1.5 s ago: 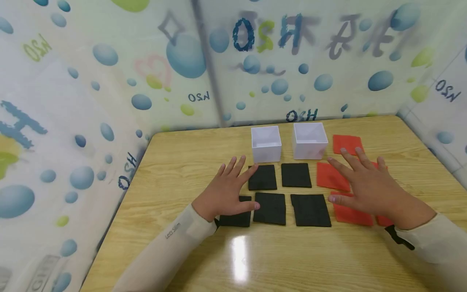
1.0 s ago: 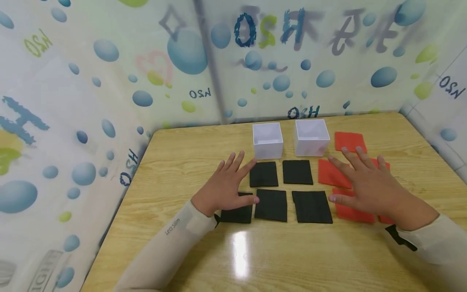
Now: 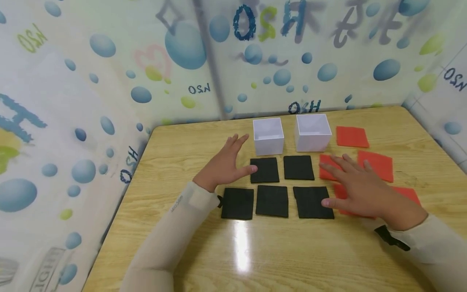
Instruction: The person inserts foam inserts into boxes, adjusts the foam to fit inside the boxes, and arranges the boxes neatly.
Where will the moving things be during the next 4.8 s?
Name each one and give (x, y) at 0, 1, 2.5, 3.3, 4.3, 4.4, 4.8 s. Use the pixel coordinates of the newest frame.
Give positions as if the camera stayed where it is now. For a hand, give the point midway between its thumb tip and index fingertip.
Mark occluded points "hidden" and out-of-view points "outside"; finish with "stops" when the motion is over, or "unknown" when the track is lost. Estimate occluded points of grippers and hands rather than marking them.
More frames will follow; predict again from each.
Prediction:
left hand: (249, 151) (250, 131) (257, 127) (256, 127) unknown
right hand: (316, 183) (310, 195) (318, 205) (320, 204) (317, 209) stops

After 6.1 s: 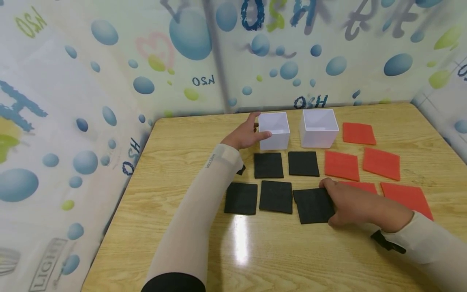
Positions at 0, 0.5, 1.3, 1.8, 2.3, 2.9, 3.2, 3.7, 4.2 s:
black foam square: (314, 206) (312, 206) (311, 208) (314, 204) (315, 201) (313, 182) (310, 173) (305, 157) (293, 134)
right hand: (320, 208) (318, 209) (314, 210) (317, 206) (317, 199) (316, 184) (313, 175) (306, 155) (296, 132)

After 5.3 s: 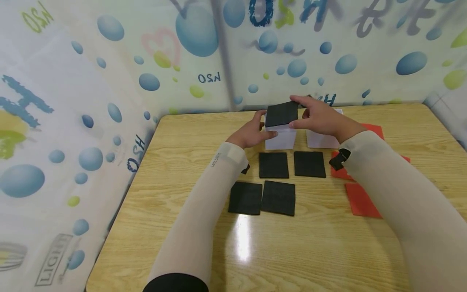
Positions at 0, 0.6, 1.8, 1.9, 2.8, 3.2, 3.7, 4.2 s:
black foam square: (282, 114) (281, 118) (279, 122) stops

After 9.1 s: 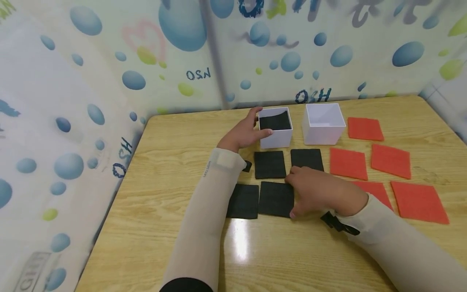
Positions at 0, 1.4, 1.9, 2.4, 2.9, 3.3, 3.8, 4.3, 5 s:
black foam square: (277, 200) (277, 198) (277, 196) (278, 189) (280, 170) (281, 152) (284, 138) (283, 127) (276, 116)
right hand: (284, 201) (283, 199) (286, 195) (286, 185) (289, 166) (291, 149) (294, 137) (293, 126) (282, 112)

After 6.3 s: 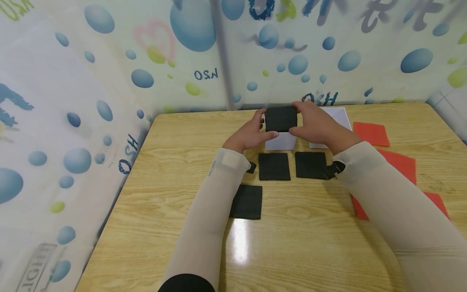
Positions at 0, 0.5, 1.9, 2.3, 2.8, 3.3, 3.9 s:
right hand: (287, 115) (284, 119) (273, 139) stops

